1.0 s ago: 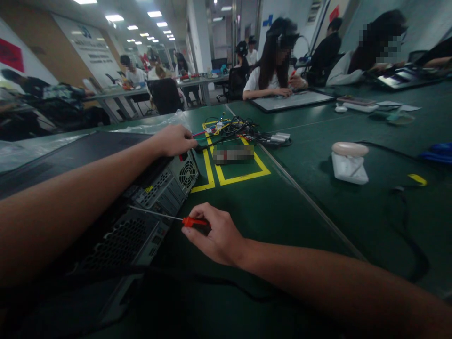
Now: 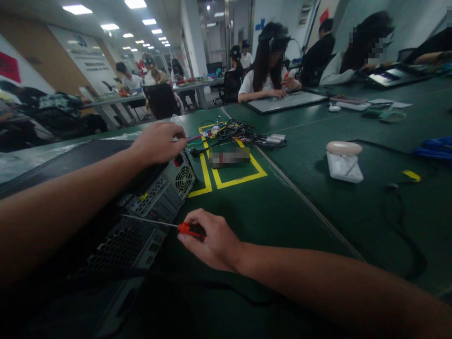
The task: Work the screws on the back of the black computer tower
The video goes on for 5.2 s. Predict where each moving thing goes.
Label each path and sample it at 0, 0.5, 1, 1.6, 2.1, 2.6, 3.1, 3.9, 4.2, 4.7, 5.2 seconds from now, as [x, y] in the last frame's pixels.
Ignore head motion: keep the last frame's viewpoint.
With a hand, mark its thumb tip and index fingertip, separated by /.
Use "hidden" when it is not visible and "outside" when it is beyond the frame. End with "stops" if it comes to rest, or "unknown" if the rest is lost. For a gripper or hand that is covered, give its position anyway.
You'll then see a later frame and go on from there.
left hand: [184, 140]/[183, 142] [172, 146]/[164, 156] stops

